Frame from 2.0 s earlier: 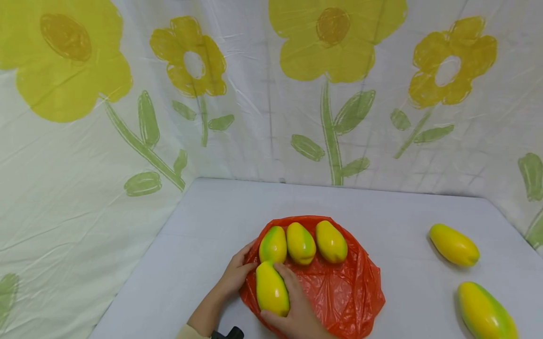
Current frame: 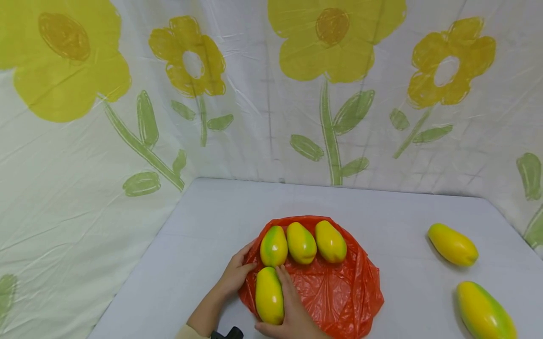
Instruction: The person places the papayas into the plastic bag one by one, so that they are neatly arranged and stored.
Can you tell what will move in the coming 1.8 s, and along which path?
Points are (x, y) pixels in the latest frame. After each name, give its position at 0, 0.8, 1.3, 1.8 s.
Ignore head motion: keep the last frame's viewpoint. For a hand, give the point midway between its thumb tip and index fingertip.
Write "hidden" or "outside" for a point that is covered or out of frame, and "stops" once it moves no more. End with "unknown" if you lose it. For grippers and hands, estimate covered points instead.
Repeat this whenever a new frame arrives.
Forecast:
right hand: (264, 289) (287, 273) (330, 259) (374, 254)

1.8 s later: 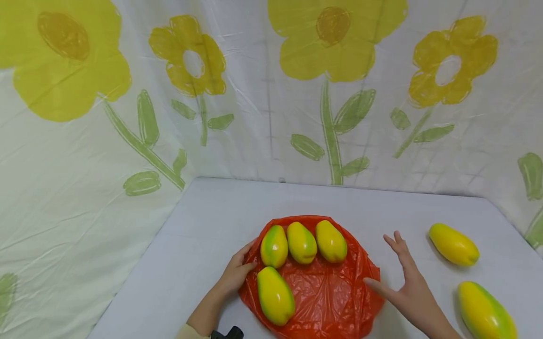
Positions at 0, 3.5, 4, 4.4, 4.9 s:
yellow papaya with green stripe: (487, 312) hidden hidden hidden (446, 291)

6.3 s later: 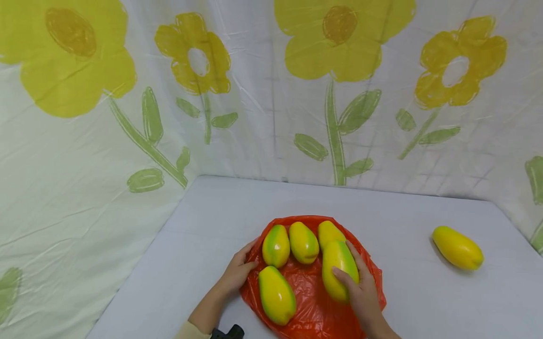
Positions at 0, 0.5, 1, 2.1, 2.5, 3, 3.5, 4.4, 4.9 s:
yellow papaya with green stripe: (340, 270) (319, 283) (309, 291) (306, 295) (305, 295) (308, 292) stops
right hand: (336, 252) (313, 263) (303, 272) (299, 277) (300, 276) (301, 274) (310, 267) (365, 244) (417, 229)

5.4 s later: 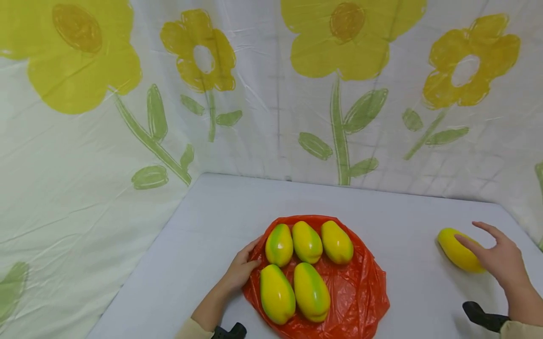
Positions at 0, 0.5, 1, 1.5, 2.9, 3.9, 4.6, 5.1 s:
mostly yellow papaya: (463, 250) (463, 250) (462, 250) (462, 250) (459, 246) (432, 260) (393, 270) (371, 279)
right hand: (468, 228) (475, 237) (468, 239) (461, 238) (458, 234) (431, 247) (393, 257) (366, 268)

